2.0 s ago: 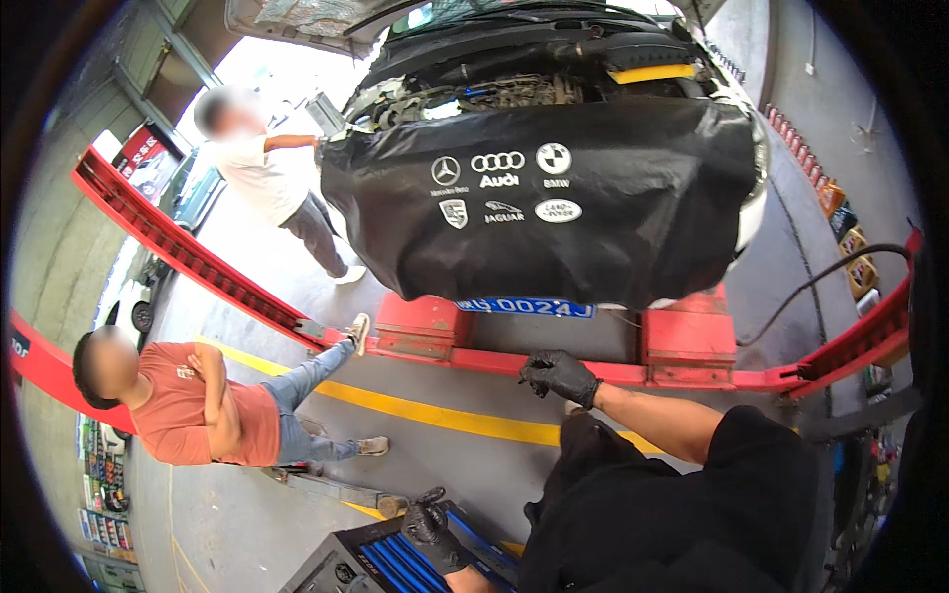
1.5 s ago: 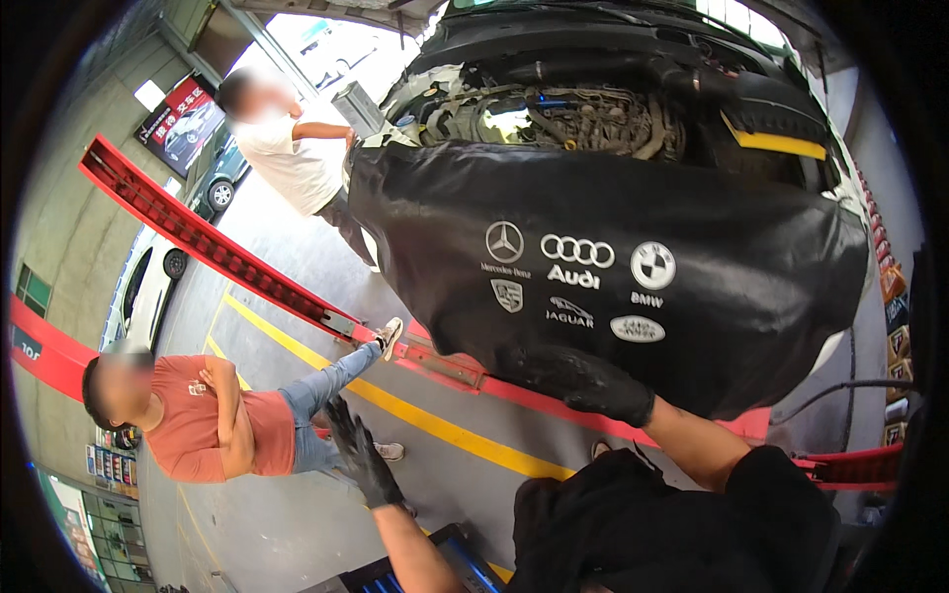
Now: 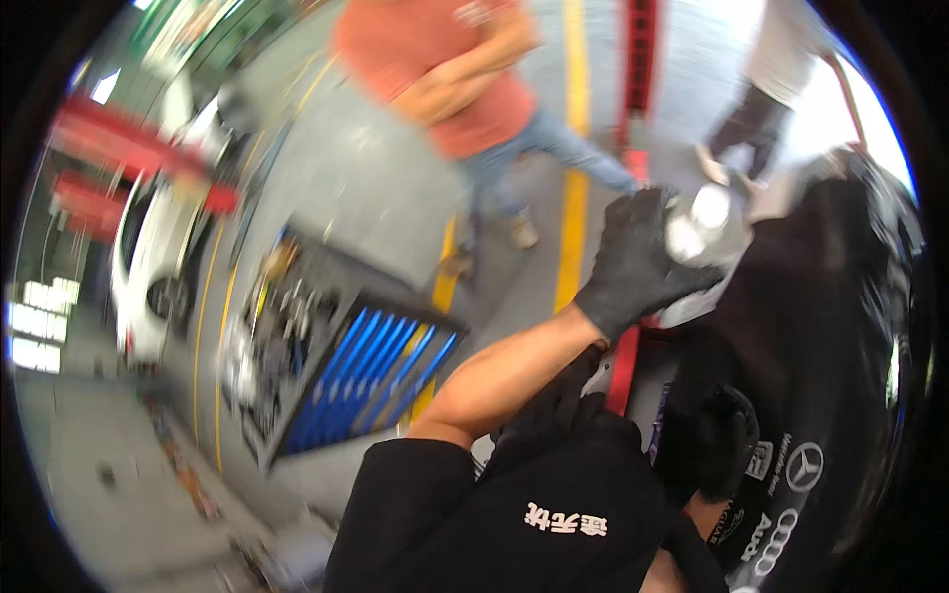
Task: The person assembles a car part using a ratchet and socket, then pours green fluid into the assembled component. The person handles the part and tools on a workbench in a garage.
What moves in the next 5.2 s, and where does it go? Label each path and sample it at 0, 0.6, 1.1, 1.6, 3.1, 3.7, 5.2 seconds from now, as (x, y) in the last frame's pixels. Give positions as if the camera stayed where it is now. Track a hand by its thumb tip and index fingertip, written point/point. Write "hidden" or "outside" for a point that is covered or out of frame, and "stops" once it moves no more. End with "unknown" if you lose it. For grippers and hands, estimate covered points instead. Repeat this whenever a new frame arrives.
silver metal fluid can: (704, 245) (274, 449) (254, 388) (239, 388) hidden hidden hidden
white screw cap: (710, 208) (246, 444) (236, 387) (229, 390) hidden hidden hidden
left hand: (720, 272)/(692, 204) (268, 449)/(250, 450) (263, 391)/(241, 391) (252, 387)/(232, 396) (525, 589)/(526, 574) outside (263, 581)/(269, 580)
right hand: (734, 407)/(723, 388) (443, 410)/(440, 400) (306, 401)/(306, 394) (269, 386)/(272, 386) (327, 532)/(331, 518) (286, 538)/(299, 532) (246, 550)/(247, 549)

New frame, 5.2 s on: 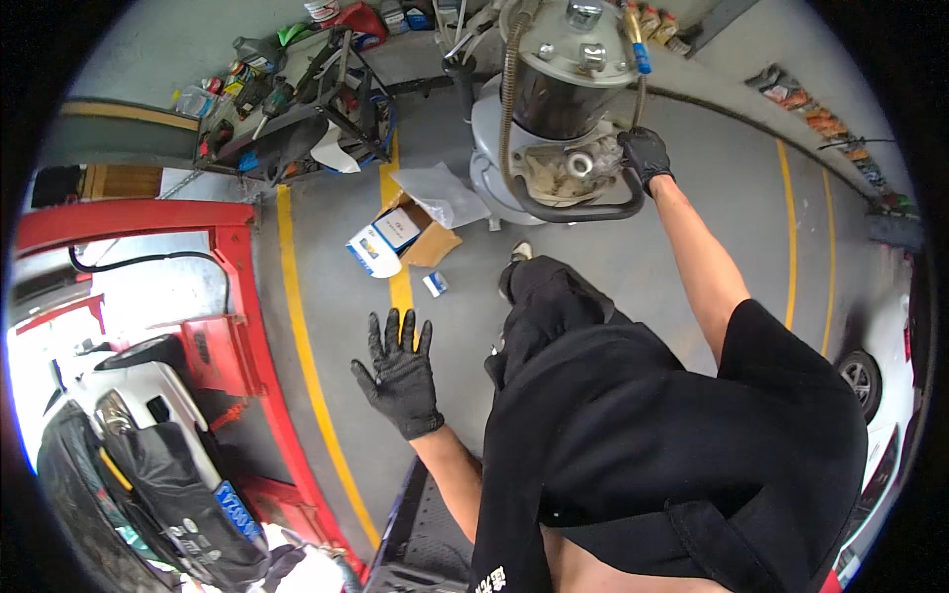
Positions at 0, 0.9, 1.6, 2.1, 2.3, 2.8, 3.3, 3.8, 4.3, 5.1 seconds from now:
dirty beige rag: (560, 178) (382, 396) hidden hidden hidden (262, 530) (307, 570) outside outside outside
left hand: (346, 365)/(369, 314) (389, 456)/(376, 439) (399, 538)/(389, 531) (362, 556)/(345, 537) (333, 560)/(322, 545) (284, 567)/(275, 561) (300, 582)/(300, 578) outside outside outside
right hand: (614, 139)/(614, 139) (411, 421)/(412, 447) (414, 544)/(420, 547) (351, 558)/(354, 560) (318, 541)/(328, 545) (257, 544)/(272, 556) (282, 576)/(299, 582) outside outside outside

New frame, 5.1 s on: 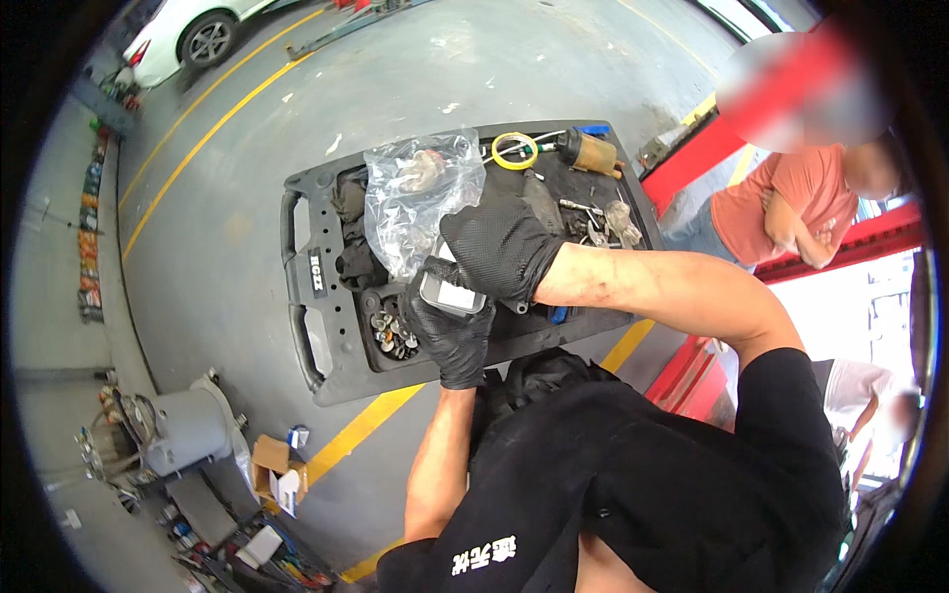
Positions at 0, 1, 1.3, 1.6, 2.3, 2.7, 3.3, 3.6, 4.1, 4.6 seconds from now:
silver metal fluid can: (452, 285) (433, 380) (426, 371) (441, 335) (481, 305) (455, 296) (437, 309) (437, 329) (430, 353) (426, 347)
white screw cap: hidden (440, 348) (427, 341) (436, 304) (473, 280) (461, 277) (445, 273) (442, 298) (434, 319) (428, 301)
left hand: (488, 291)/(428, 271) (478, 394)/(404, 361) (470, 383)/(391, 350) (470, 357)/(395, 325) (497, 329)/(438, 290) (473, 319)/(422, 279) (473, 326)/(407, 291) (477, 344)/(405, 311) (470, 365)/(397, 337) (462, 362)/(394, 333)
right hand: (444, 260)/(462, 239) (467, 351)/(442, 318) (460, 326)/(441, 315) (465, 318)/(464, 270) (497, 289)/(494, 255) (475, 272)/(457, 266) (479, 278)/(429, 258) (462, 315)/(420, 291) (449, 329)/(411, 306) (446, 311)/(402, 288)

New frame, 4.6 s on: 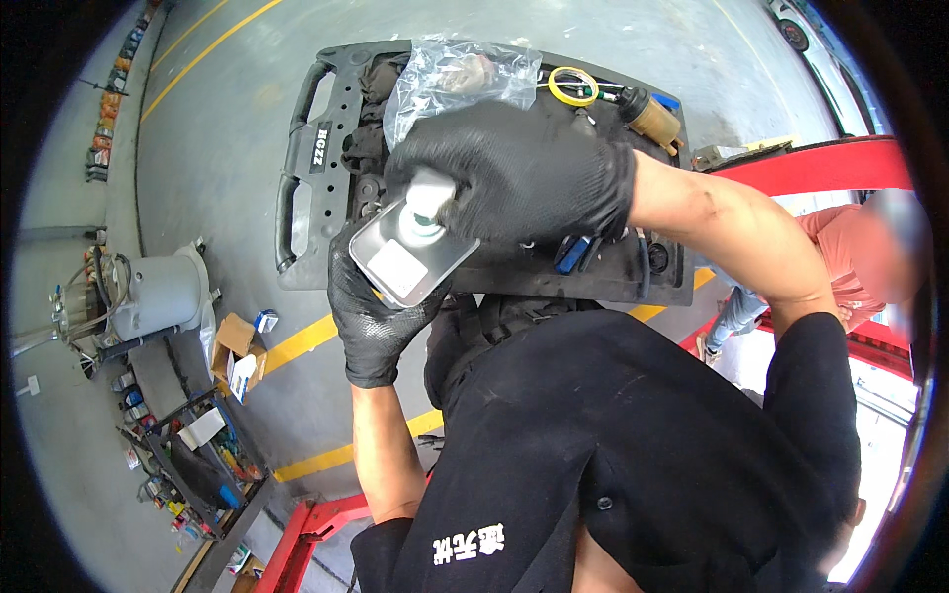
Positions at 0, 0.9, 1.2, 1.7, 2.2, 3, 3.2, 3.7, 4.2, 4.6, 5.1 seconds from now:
silver metal fluid can: (412, 249) (388, 234) (427, 203) (421, 200) (434, 192) (437, 182) (436, 184) (425, 186) (430, 192) (435, 197) (380, 221)
white screw cap: (430, 193) (477, 225) (477, 225) (477, 225) (477, 225) (477, 225) (477, 225) (477, 225) (477, 225) (477, 225) hidden
left hand: (448, 278)/(381, 222) (421, 268)/(372, 204) (443, 233)/(409, 167) (454, 233)/(411, 140) (472, 202)/(435, 158) (465, 198)/(426, 160) (467, 204)/(425, 164) (453, 201)/(417, 153) (461, 203)/(420, 160) (456, 232)/(423, 153) (406, 260)/(351, 176)
right hand: (447, 208)/(404, 167) (456, 201)/(442, 174) (475, 192)/(448, 176) (476, 193)/(453, 181) (458, 191)/(428, 172) (452, 193)/(461, 179) (444, 196)/(472, 176) (443, 203)/(438, 196) (419, 209)/(420, 198) (417, 95)/(434, 89) (454, 213)/(451, 188)

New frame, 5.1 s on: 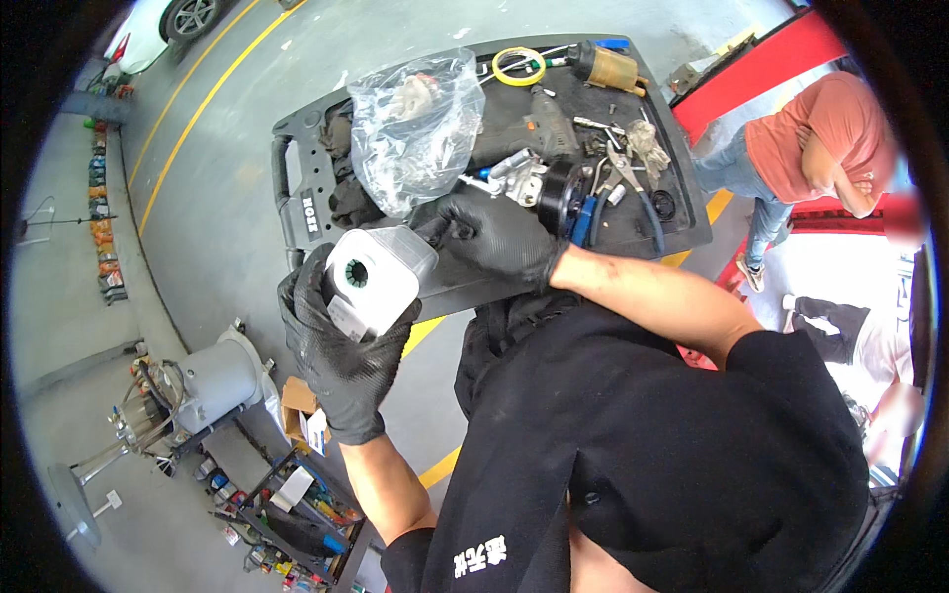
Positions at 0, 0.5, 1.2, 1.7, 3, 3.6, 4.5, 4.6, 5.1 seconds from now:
silver metal fluid can: (377, 279) (363, 302) (612, 240) (673, 210) (641, 191) (624, 182) (672, 218) (674, 223) (635, 241)
steering pump with black pulley: (540, 188) (540, 188) (540, 188) (540, 188) (505, 214) (509, 208) (522, 254) (534, 261) (552, 274)
left hand: (413, 302)/(335, 251) (404, 331)/(316, 270) (625, 294)/(574, 180) (743, 239)/(709, 145) (501, 174)/(497, 168) (516, 171)/(512, 154) (523, 196)/(527, 185) (544, 198)/(550, 189) (562, 213)/(573, 201)
right hand: (448, 237)/(436, 216) (478, 259)/(461, 226) (598, 282)/(582, 178) (666, 214)/(625, 175) (657, 192)/(628, 171) (667, 179)/(622, 165) (684, 189)/(640, 177) (695, 196)/(640, 181) (656, 211)/(635, 199)

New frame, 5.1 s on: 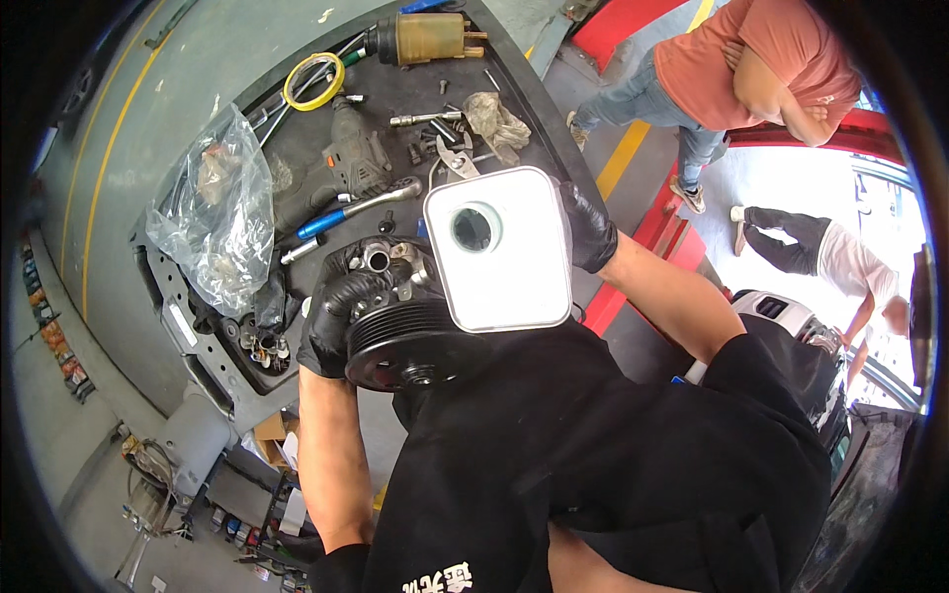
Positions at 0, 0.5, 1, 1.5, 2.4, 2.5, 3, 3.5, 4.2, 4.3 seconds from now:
silver metal fluid can: (500, 249) (495, 243) (490, 242) (486, 237) (504, 226) (507, 225) (505, 222) (508, 216) (490, 221) (488, 222)
steering pump with black pulley: (403, 322) (413, 331) (412, 331) (415, 335) (422, 335) (421, 335) (420, 334) (416, 331) (404, 338) (403, 338)
left hand: (374, 277)/(392, 247) (392, 293)/(404, 260) (377, 290)/(388, 261) (385, 300)/(393, 271) (381, 295)/(396, 275) (386, 295)/(401, 274) (384, 297)/(399, 275) (378, 292)/(389, 266) (365, 301)/(375, 277) (363, 303)/(372, 277)
right hand: (521, 207)/(495, 193) (531, 165)/(491, 174) (532, 154)/(484, 166) (517, 150)/(473, 158) (530, 138)/(494, 152) (532, 135)/(498, 151) (525, 132)/(492, 145) (520, 126)/(497, 145) (501, 132)/(473, 151) (498, 132)/(470, 152)

